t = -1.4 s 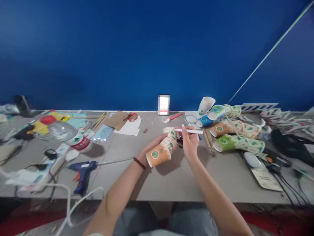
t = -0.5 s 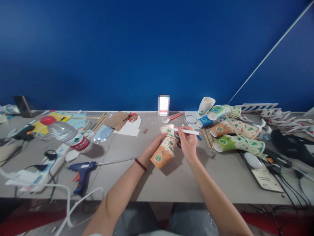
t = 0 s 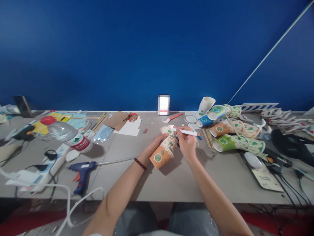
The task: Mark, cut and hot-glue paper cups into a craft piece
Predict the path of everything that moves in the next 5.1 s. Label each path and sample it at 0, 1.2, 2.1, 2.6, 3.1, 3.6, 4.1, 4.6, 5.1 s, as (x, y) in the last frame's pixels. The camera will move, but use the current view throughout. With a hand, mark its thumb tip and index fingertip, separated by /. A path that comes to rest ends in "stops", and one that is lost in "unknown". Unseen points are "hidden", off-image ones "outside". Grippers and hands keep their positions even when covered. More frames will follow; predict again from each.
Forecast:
left hand: (169, 134)/(172, 132) (170, 134)/(172, 133) (169, 134)/(173, 134) (168, 133)/(174, 135) (167, 133)/(173, 134) (166, 132)/(173, 134) (165, 131)/(174, 134) (165, 130)/(177, 135) (167, 134)/(175, 139)
right hand: (178, 130)/(178, 130) (179, 129)/(178, 130) (180, 129)/(180, 129) (181, 128)/(181, 129) (181, 128)/(180, 129) (181, 128)/(181, 129) (187, 128)/(187, 129) stops

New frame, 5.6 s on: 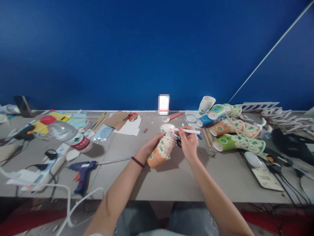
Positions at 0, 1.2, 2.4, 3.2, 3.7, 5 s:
white marker pen: (187, 130) (187, 131) (188, 131) (188, 131) (190, 130) (183, 111)
right hand: (180, 128)/(180, 130) (180, 128)/(180, 129) (182, 127)/(182, 129) (182, 127)/(182, 129) (183, 128)/(183, 126) (174, 111)/(174, 110)

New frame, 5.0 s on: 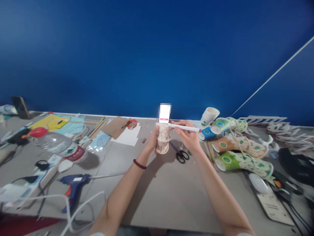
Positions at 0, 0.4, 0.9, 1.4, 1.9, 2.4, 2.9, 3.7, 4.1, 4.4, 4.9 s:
orange paper cup craft piece: hidden (166, 138) (165, 138) (165, 138) (164, 138) (165, 138) (165, 138) (165, 138) (165, 142) stops

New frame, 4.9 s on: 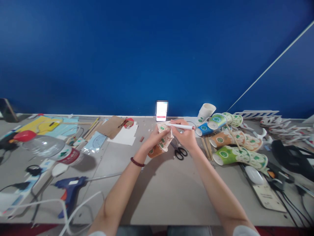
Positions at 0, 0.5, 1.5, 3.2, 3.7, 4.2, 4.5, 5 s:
white marker pen: (180, 126) (181, 125) (185, 125) (185, 124) (189, 123) (188, 123) stops
right hand: (172, 126)/(171, 125) (174, 125)/(172, 124) (176, 124)/(177, 125) (176, 123)/(176, 122) (178, 120)/(180, 122) (178, 122)/(178, 122) stops

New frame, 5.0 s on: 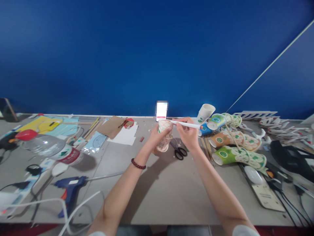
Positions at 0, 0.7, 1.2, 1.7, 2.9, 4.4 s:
orange paper cup craft piece: (164, 138) (164, 139) (166, 139) (165, 141) (168, 145) (171, 150)
left hand: (171, 128)/(167, 124) (170, 127)/(170, 123) (169, 128)/(169, 123) (173, 132)/(164, 121) (171, 132)/(168, 126) (173, 128)/(173, 128)

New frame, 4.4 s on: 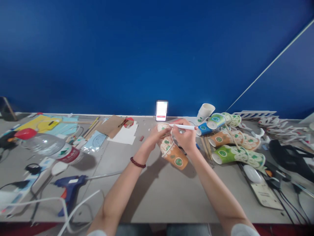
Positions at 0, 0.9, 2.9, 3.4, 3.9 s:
orange paper cup craft piece: (171, 149) (172, 149) hidden (159, 146) (162, 149)
white marker pen: (183, 127) (189, 123) (186, 125) (188, 124) (177, 128)

